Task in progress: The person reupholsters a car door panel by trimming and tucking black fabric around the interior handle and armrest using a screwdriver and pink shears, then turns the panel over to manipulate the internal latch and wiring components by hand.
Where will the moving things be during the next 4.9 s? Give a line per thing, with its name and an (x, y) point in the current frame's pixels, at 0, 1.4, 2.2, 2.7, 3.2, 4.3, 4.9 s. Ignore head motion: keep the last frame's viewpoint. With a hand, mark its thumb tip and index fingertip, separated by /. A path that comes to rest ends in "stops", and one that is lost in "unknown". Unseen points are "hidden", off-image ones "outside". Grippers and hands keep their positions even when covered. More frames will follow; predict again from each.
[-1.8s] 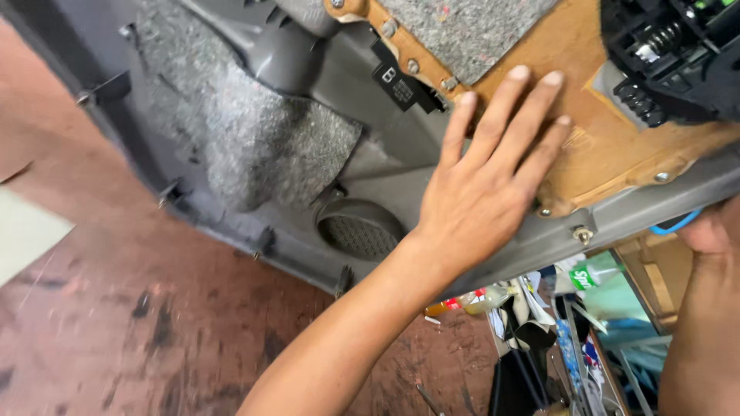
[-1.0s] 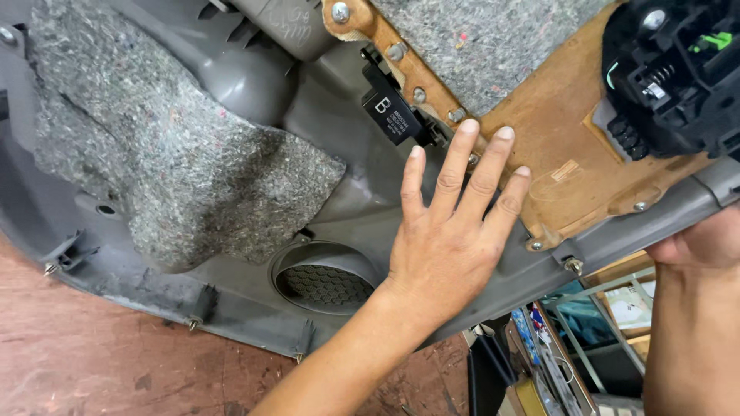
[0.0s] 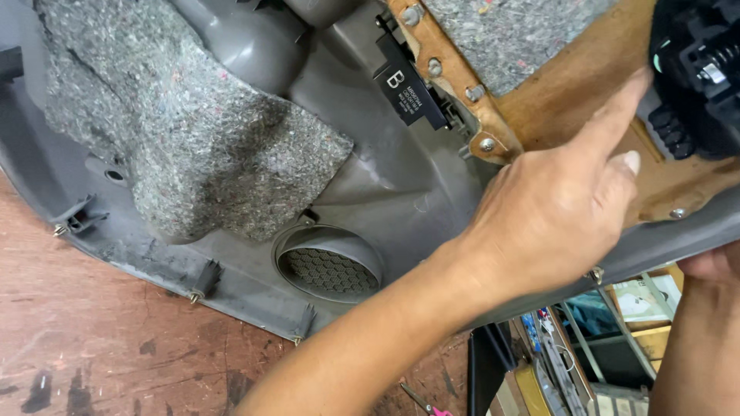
grey car door panel: (324, 121) (423, 40) (507, 34) (479, 40) (441, 38) stops
blue and black screwdriver: hidden hidden (732, 250) outside outside outside (708, 261)
left hand: (621, 171)/(629, 78) (704, 95)/(663, 79) (680, 90)/(648, 113) (692, 83)/(616, 19) (695, 96)/(622, 10) (703, 98)/(625, 26) (704, 98)/(636, 41)
right hand: outside/(694, 160) outside outside/(720, 105) outside outside outside outside/(711, 127)

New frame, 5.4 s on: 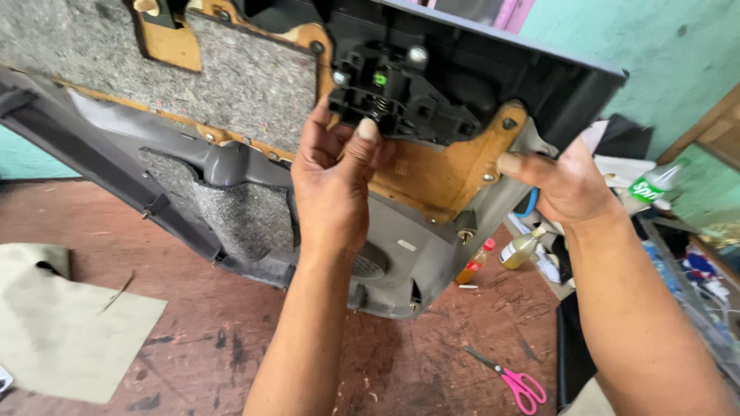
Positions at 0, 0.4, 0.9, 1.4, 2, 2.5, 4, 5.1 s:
grey car door panel: (277, 144) (239, 131) (225, 212) outside outside outside outside outside
blue and black screwdriver: (527, 205) (539, 226) (556, 255) outside outside hidden outside outside
left hand: (369, 126)/(344, 88) (346, 125)/(328, 99) (375, 248)/(261, 161) outside outside outside outside outside
right hand: (506, 165)/(499, 97) (485, 176)/(480, 153) (520, 279)/(516, 238) outside outside outside outside outside

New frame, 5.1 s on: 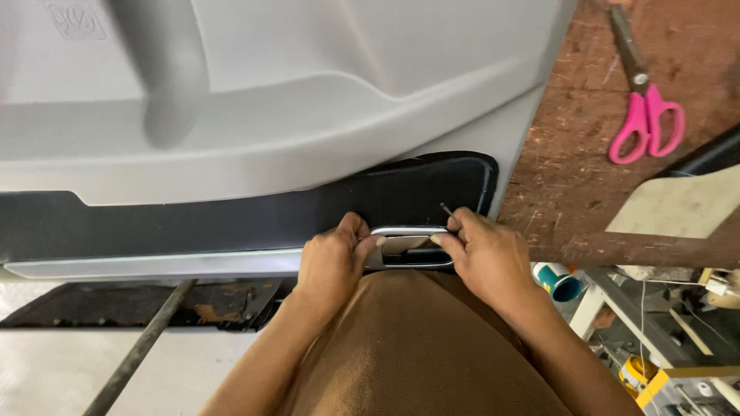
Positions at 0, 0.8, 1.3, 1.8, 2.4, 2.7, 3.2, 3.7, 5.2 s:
grey car door panel: (220, 127) (205, 123) stops
blue and black screwdriver: (450, 213) (508, 278) (557, 310) (648, 241) (614, 226) (623, 242) (599, 271) (524, 247) (551, 237)
left hand: (379, 240)/(361, 240) (376, 254)/(370, 238) (435, 253)/(441, 240) (470, 248)/(477, 233) (463, 258)/(474, 233) (493, 235)/(509, 212) (452, 245)/(451, 234) (442, 255)/(442, 239) (460, 229)/(454, 227)
right hand: (434, 239)/(454, 233) (486, 256)/(494, 236) (542, 323)/(567, 302) (667, 247)/(698, 228) (618, 229)/(652, 211) (620, 238)/(655, 232) (598, 275)/(631, 258) (497, 243)/(539, 230) (538, 233)/(548, 229)

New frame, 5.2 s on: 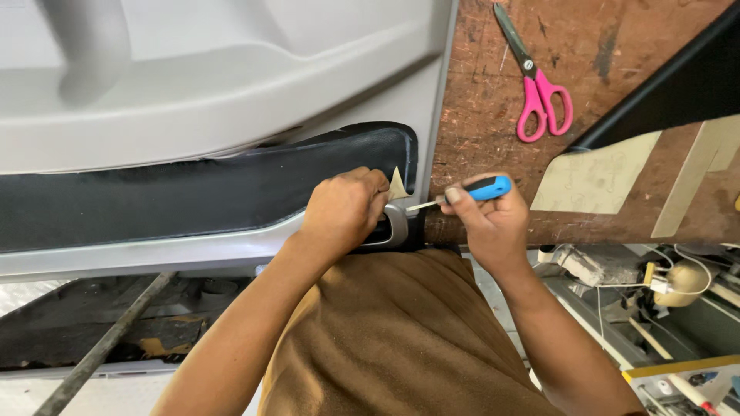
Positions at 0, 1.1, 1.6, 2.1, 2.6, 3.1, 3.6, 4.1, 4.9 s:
blue and black screwdriver: (466, 194) (460, 196) (462, 195) (466, 192) (442, 193) (433, 149) (440, 149) (442, 187) (456, 199)
left hand: (385, 195)/(380, 194) (383, 211)/(387, 203) (384, 220)/(380, 204) (377, 215)/(379, 203) stops
right hand: (455, 192)/(463, 188) (458, 196)/(456, 188) (463, 190)/(458, 184) (453, 194)/(459, 183) (425, 194)/(433, 182) (418, 161)/(423, 158) (424, 166)/(440, 145) (419, 198)/(437, 180) (438, 199)/(461, 184)

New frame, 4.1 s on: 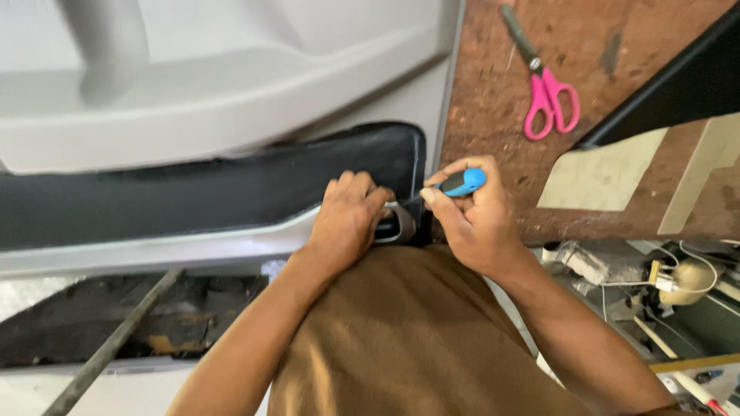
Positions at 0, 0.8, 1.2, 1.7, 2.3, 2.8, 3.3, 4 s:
blue and black screwdriver: (451, 186) (464, 197) (468, 185) (463, 208) (458, 214) (475, 192) (455, 205) (457, 160)
right hand: (428, 197)/(446, 178) (446, 197)/(468, 183) (455, 187)/(469, 175) (449, 210)/(465, 196) (441, 215)/(461, 203) (464, 197)/(478, 183) (438, 208)/(455, 196) (444, 167)/(452, 160)

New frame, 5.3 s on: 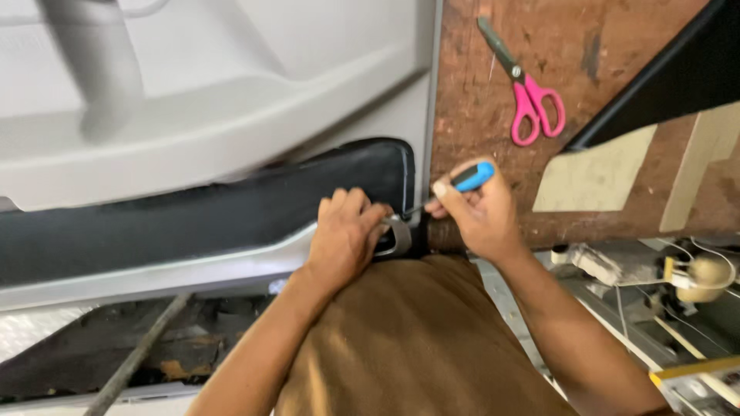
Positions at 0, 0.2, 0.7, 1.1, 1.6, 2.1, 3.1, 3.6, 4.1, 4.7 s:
blue and black screwdriver: (458, 185) (455, 189) (453, 185) (463, 188) (461, 210) (459, 170) (465, 188) (463, 182) (463, 203) (534, 215)
right hand: (445, 180)/(455, 171) (438, 188)/(449, 180) (436, 189)/(448, 180) (444, 195)/(456, 186) (448, 212)/(464, 200) (445, 171)/(453, 167) (450, 187)/(462, 180) (444, 180)/(459, 175) (441, 202)/(455, 195) (515, 215)/(524, 201)

